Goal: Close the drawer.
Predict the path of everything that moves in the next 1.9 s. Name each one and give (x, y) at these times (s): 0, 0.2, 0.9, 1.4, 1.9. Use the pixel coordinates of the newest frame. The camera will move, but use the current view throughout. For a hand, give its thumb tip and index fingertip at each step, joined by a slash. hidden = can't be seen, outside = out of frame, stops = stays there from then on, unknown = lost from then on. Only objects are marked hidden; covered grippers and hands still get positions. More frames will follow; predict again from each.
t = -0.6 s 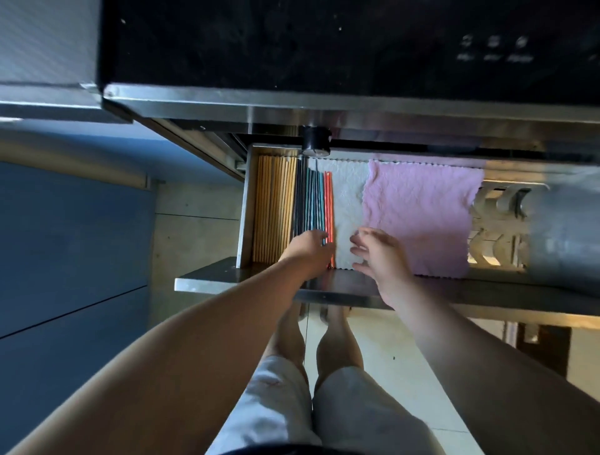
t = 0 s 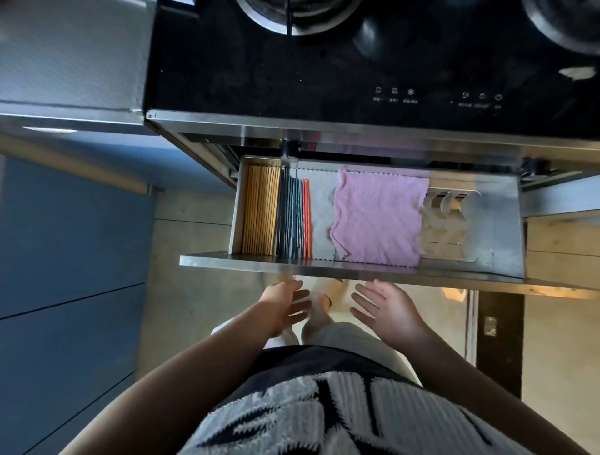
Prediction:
stainless steel drawer: (377, 230) (377, 230) (378, 208) (378, 178) (382, 166)
left hand: (299, 285)/(306, 289) (298, 281)/(304, 282) (306, 254)/(304, 246) (318, 209)/(309, 198) (324, 182)/(304, 164)
right hand: (373, 283)/(362, 284) (383, 286)/(376, 282) (387, 253)/(380, 248) (389, 203)/(379, 198) (388, 176)/(383, 167)

